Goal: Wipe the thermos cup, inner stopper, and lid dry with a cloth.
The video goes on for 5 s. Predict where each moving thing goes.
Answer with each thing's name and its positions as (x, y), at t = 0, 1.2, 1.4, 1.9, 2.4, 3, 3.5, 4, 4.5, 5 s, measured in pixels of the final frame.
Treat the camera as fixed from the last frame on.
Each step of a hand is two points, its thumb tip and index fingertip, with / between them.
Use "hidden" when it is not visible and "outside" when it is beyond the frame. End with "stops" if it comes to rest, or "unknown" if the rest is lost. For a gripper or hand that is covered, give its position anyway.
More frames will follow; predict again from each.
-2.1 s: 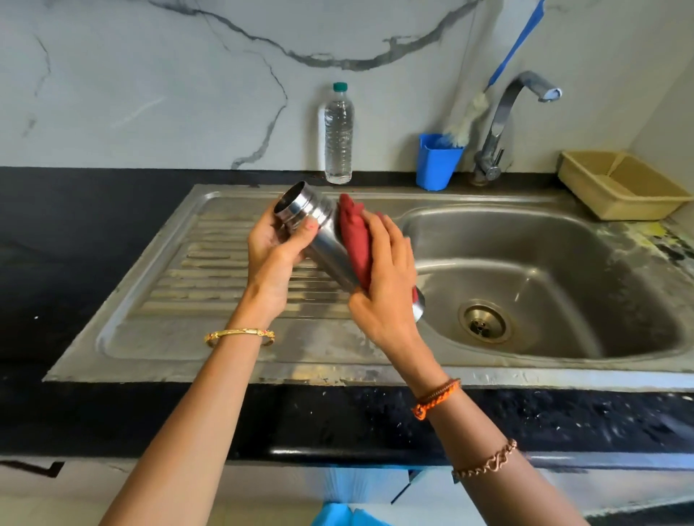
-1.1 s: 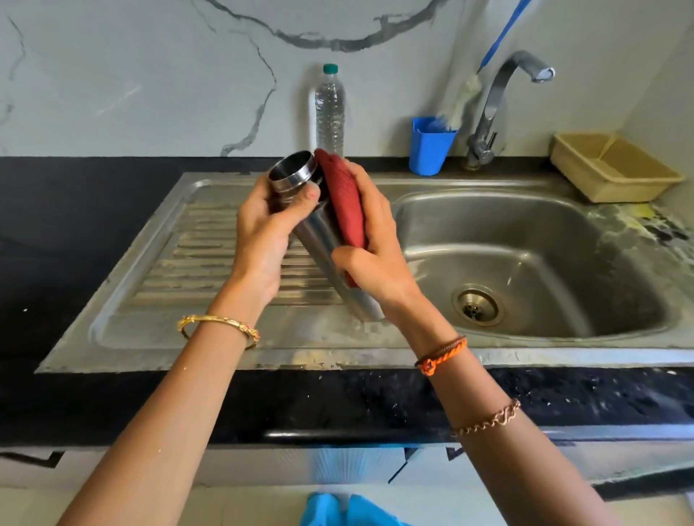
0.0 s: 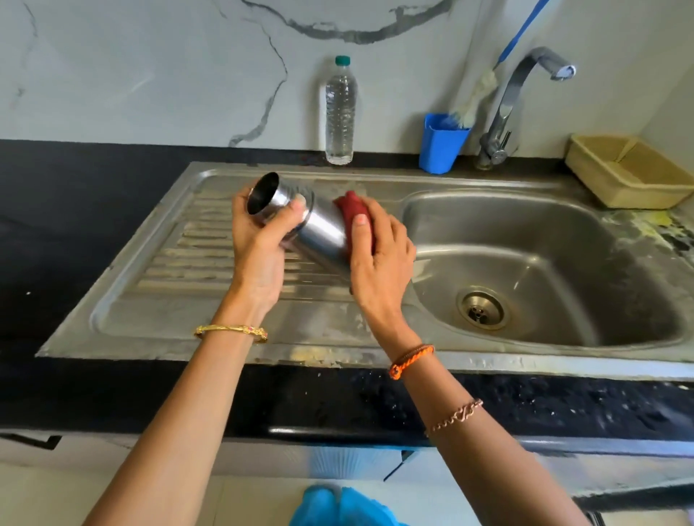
stainless steel thermos: (323, 231) (352, 242) (344, 244) (328, 248) (320, 250) (293, 248) (282, 250) (309, 243) (341, 226) (355, 207)
red cloth: (352, 214) (379, 209) (377, 225) (353, 187) (342, 176) (310, 192) (298, 178) (328, 190) (371, 197) (425, 234)
left hand: (302, 207)/(278, 186) (355, 181)/(342, 159) (337, 186)/(319, 138) (341, 200)/(332, 172) (318, 202)/(321, 165) (288, 166)/(277, 179) (300, 172)/(288, 177) (312, 190)/(300, 148) (293, 142)/(308, 117) (293, 124)/(294, 118)
right hand: (363, 215)/(358, 192) (397, 200)/(379, 181) (385, 226)/(379, 202) (365, 194)/(361, 163) (354, 180)/(349, 157) (317, 199)/(318, 170) (309, 191)/(310, 159) (343, 193)/(328, 170) (346, 168)/(331, 195) (411, 203)/(383, 221)

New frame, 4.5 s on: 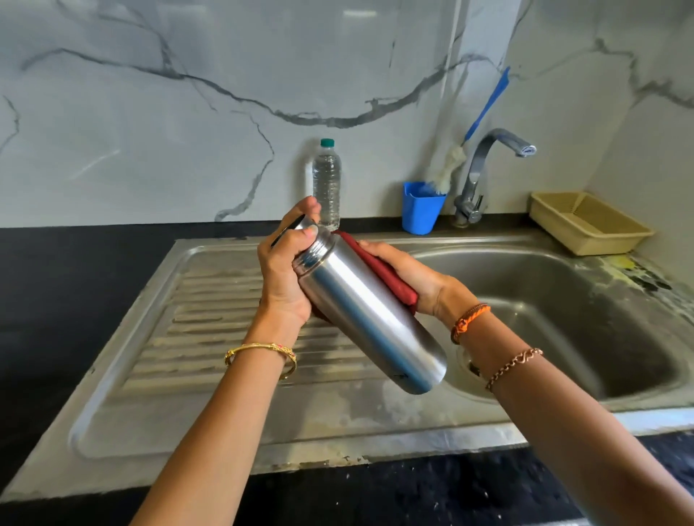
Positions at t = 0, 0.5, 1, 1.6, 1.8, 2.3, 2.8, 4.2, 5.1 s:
stainless steel thermos: (367, 309) (373, 285) (394, 284) (391, 287) (400, 284) (359, 287) (371, 301) (386, 294) (381, 295)
red cloth: (382, 271) (433, 300) (447, 294) (423, 356) (443, 341) (451, 352) (463, 309) (420, 248) (419, 256)
left hand: (316, 233)/(324, 206) (307, 212)/(310, 208) (327, 215)/(328, 216) (326, 220)/(328, 219) (333, 216)/(337, 212) (346, 218)/(338, 210) (393, 232)/(386, 213) (412, 228)/(380, 209) (364, 207)/(384, 197)
right hand: (355, 244)/(342, 272) (415, 271)/(389, 289) (457, 275)/(420, 273) (438, 301)/(402, 303) (460, 284)/(422, 281) (467, 322)/(428, 324) (467, 307)/(457, 281) (419, 268)/(412, 211) (419, 280)/(412, 220)

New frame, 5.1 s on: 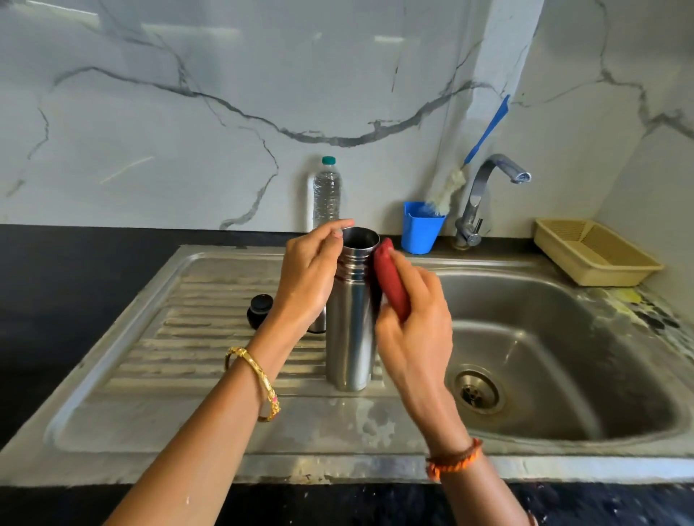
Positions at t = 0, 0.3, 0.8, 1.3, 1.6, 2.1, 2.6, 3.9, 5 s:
stainless steel thermos: (351, 314) (358, 329) (351, 328) (349, 326) (350, 327) (351, 330) (321, 299) (186, 264) (190, 285)
red cloth: (390, 279) (407, 289) (390, 296) (395, 287) (399, 347) (428, 347) (418, 325) (279, 323) (351, 307)
left hand: (340, 227)/(361, 218) (411, 247)/(389, 229) (350, 233)/(364, 220) (388, 274)/(373, 244) (393, 274)/(374, 246) (382, 331)/(355, 260) (334, 277)/(302, 257) (201, 239)/(167, 225) (279, 308)/(271, 286)
right hand: (388, 302)/(386, 243) (401, 311)/(401, 244) (396, 322)/(384, 256) (396, 303)/(376, 259) (415, 352)/(400, 310) (436, 344)/(434, 338) (429, 329)/(424, 322) (281, 325)/(281, 316) (358, 301)/(352, 295)

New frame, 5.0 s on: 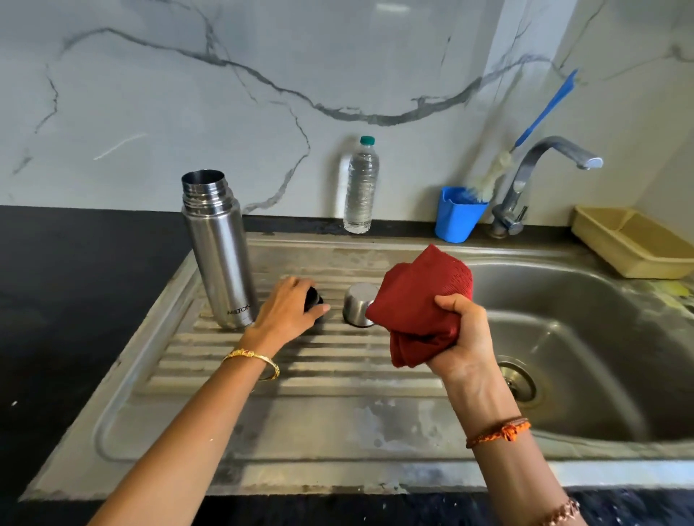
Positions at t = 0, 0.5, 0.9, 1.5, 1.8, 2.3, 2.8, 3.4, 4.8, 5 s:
red cloth: (419, 304) (442, 322) (590, 264) (637, 281) (634, 251) (616, 260) (605, 264) (601, 285) (603, 305) (595, 284)
black inner stopper: (312, 300) (321, 291) (543, 261) (639, 267) (614, 263) (593, 270) (583, 266) (607, 263) (608, 273) (566, 277)
left hand: (326, 301)/(314, 277) (332, 288)/(320, 267) (519, 246)/(524, 248) (623, 255)/(627, 240) (608, 252)/(614, 246) (585, 254)/(596, 249) (578, 252)/(586, 244) (585, 255)/(585, 238) (588, 279)/(602, 247) (560, 278)/(561, 257)
right hand: (427, 298)/(419, 291) (450, 317)/(444, 311) (578, 270)/(591, 240) (639, 238)/(623, 232) (636, 249)/(617, 232) (612, 262)/(595, 243) (601, 266)/(588, 241) (599, 231)/(577, 235) (592, 243)/(577, 247) (594, 286)/(578, 253)

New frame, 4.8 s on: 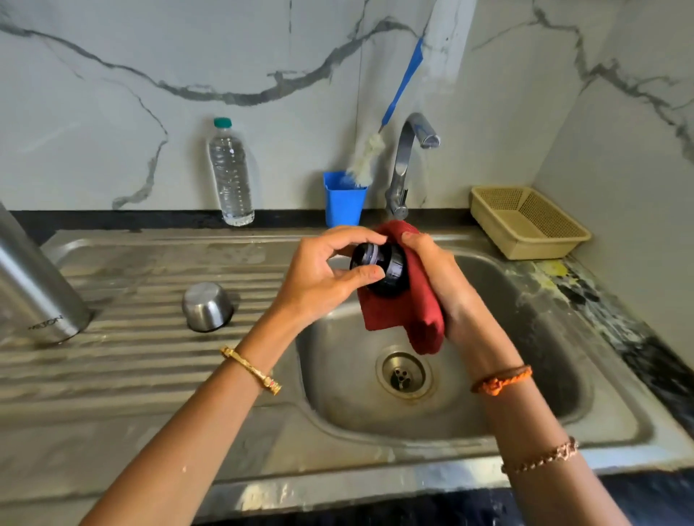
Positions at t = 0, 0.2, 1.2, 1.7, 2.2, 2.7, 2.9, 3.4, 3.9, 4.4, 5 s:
red cloth: (407, 298) (392, 277) (395, 310) (368, 273) (321, 307) (312, 314) (307, 315) (329, 306) (370, 264) (435, 265) (441, 264)
black inner stopper: (380, 267) (365, 271) (373, 263) (270, 258) (117, 323) (136, 308) stops
steel cup lid: (207, 307) (207, 307) (207, 307) (207, 307) (207, 307) (207, 307) (207, 307) (206, 302) (312, 272) (404, 263) (412, 252)
left hand: (384, 272)/(386, 237) (373, 270)/(373, 247) (375, 274)/(371, 250) (267, 248)/(254, 234) (128, 315)/(105, 295) (152, 303)/(130, 288) (157, 302)/(122, 283) (233, 310)/(186, 292) (335, 299)/(308, 239) (419, 235)/(419, 239) (409, 224)/(406, 229)
right hand: (395, 231)/(381, 237) (383, 280)/(383, 243) (395, 256)/(365, 274) (384, 231)/(356, 239) (331, 271)/(316, 290) (321, 276)/(309, 296) (308, 278)/(299, 295) (330, 285)/(319, 285) (358, 264)/(365, 224) (426, 300)/(423, 233) (427, 278)/(412, 224)

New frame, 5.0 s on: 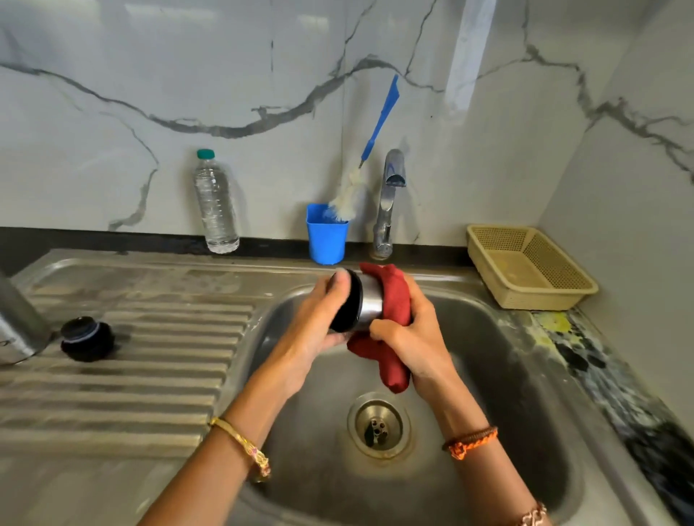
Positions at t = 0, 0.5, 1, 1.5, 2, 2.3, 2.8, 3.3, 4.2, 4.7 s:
red cloth: (391, 317) (391, 310) (393, 321) (383, 321) (390, 323) (347, 323) (353, 313) (350, 333) (362, 319) (359, 316)
steel cup lid: (358, 300) (357, 316) (356, 317) (348, 320) (352, 321) (322, 278) (328, 288) (335, 271) (339, 313) (338, 314)
left hand: (348, 272)/(360, 273) (375, 329)/(369, 277) (360, 346)/(353, 283) (351, 350)/(344, 285) (348, 345)/(341, 281) (321, 287)/(332, 284) (328, 294)/(335, 283) (330, 281)/(333, 272) (354, 335)/(345, 280) (353, 341)/(348, 282)
right hand: (373, 332)/(363, 268) (379, 347)/(359, 278) (375, 350)/(351, 285) (355, 364)/(344, 287) (367, 367)/(342, 285) (335, 367)/(337, 279) (346, 353)/(348, 273) (333, 365)/(346, 282) (365, 360)/(355, 285) (354, 355)/(353, 280)

